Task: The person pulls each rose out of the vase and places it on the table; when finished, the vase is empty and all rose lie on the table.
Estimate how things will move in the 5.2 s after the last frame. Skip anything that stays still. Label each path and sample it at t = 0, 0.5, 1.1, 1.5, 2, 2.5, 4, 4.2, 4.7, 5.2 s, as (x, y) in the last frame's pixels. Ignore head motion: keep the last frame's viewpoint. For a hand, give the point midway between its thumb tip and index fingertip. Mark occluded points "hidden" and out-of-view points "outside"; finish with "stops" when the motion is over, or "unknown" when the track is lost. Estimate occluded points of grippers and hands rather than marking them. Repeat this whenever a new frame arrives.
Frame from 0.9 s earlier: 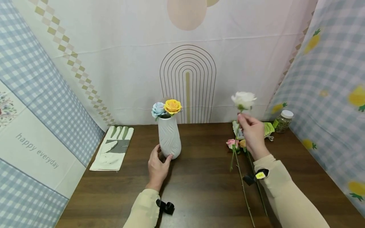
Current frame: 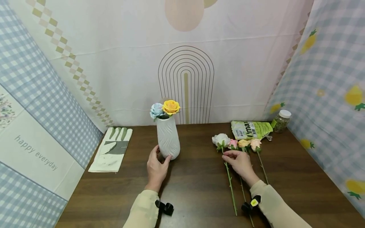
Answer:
yellow rose: (171, 107) (171, 107) (171, 107) (171, 107) (171, 107) (171, 107) (178, 98) stops
right hand: (224, 155) (224, 158) (224, 157) (225, 156) (208, 131) (176, 118) (175, 107) stops

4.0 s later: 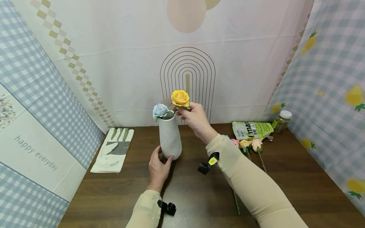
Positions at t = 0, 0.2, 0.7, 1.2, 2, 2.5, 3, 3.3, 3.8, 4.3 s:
yellow rose: (180, 98) (180, 98) (181, 102) (181, 99) (196, 89) (250, 86) (245, 116) (223, 125) (213, 130) (206, 137)
right hand: (177, 108) (177, 107) (176, 110) (176, 109) (186, 98) (230, 91) (237, 124) (229, 135) (218, 144) (212, 151)

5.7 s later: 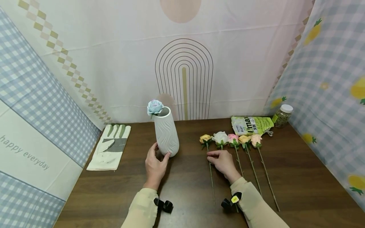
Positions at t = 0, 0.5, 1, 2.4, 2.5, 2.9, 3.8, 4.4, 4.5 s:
light blue rose: (155, 107) (155, 107) (155, 107) (155, 107) (155, 107) (154, 108) (165, 101) (174, 100) (175, 100)
right hand: (208, 156) (208, 155) (202, 144) (158, 118) (158, 118) (157, 117) (164, 111) (169, 111) (169, 112)

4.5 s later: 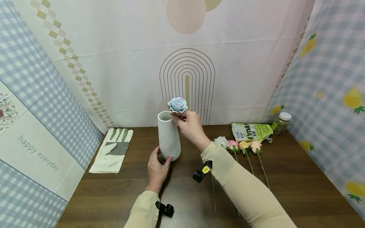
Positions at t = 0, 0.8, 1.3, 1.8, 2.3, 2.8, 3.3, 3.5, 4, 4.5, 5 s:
light blue rose: (178, 105) (195, 93) (222, 91) (264, 106) (231, 119) (205, 125) (195, 133) (193, 134) (192, 140) (191, 144) (191, 145)
right hand: (173, 116) (185, 104) (207, 99) (245, 111) (225, 131) (208, 137) (197, 145) (195, 147) (194, 151) (194, 154) (194, 156)

